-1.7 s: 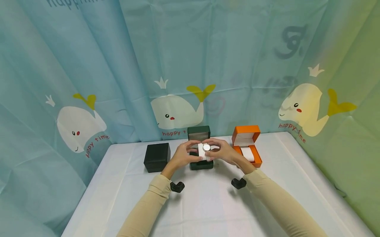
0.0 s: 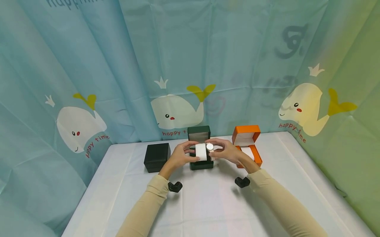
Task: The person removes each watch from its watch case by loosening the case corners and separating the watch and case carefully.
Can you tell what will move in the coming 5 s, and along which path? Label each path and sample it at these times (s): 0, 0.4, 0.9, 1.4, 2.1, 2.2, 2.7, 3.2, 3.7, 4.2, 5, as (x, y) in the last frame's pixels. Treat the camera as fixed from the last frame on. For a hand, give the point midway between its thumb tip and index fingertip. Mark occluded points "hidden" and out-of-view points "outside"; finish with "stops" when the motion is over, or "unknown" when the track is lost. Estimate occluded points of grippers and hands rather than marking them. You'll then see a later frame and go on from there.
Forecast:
white wristwatch: (210, 147) (212, 146) (212, 148) (211, 149) (211, 148) (211, 148) (209, 154) (206, 163) (203, 171) (202, 175) (203, 177)
right hand: (208, 149) (210, 147) (211, 148) (211, 150) (210, 150) (210, 150) (208, 158) (205, 167) (202, 175) (200, 179) (201, 181)

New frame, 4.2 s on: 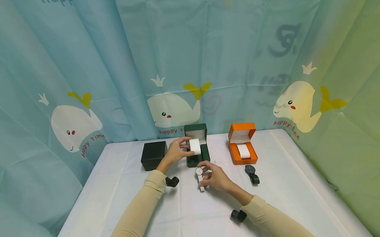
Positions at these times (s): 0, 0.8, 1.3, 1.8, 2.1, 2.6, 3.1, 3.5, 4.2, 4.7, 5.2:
left hand: (193, 146) (193, 146) (193, 147) (193, 147) (193, 147) (193, 146) (195, 148) (196, 147) (198, 148) (198, 152) (198, 153)
right hand: (198, 177) (198, 178) (198, 178) (199, 178) (199, 177) (200, 174) (200, 173) (202, 174) (206, 172) (207, 168) (207, 168)

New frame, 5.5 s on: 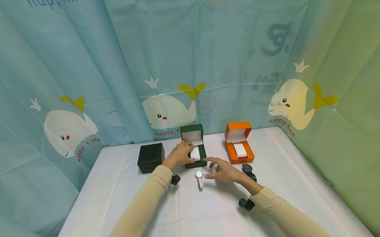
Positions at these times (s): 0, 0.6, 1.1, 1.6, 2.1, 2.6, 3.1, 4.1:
left hand: (195, 154) (195, 154) (195, 153) (195, 153) (188, 152) (173, 153) (154, 153) (140, 159)
right hand: (204, 168) (203, 168) (204, 167) (204, 165) (202, 163) (195, 162) (183, 160) (161, 155)

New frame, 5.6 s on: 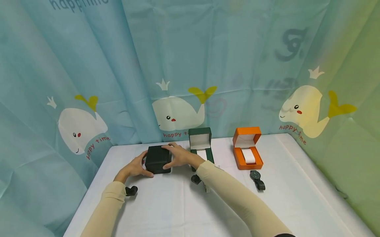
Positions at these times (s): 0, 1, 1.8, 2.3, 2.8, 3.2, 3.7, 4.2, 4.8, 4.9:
black watch box: (158, 160) (158, 160) (158, 159) (159, 159) (159, 158) (158, 158) (159, 156) (159, 151) stops
right hand: (161, 157) (161, 158) (161, 158) (161, 157) (161, 154) (161, 151) (161, 146) (165, 135) stops

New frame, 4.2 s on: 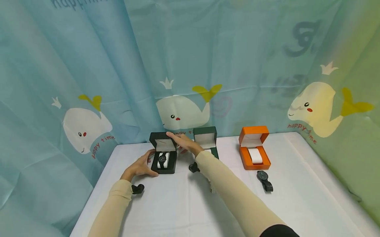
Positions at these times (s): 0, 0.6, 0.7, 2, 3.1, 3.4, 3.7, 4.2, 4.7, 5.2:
right hand: (169, 135) (170, 134) (170, 134) (170, 131) (171, 146) (170, 152) (168, 155) (169, 157) stops

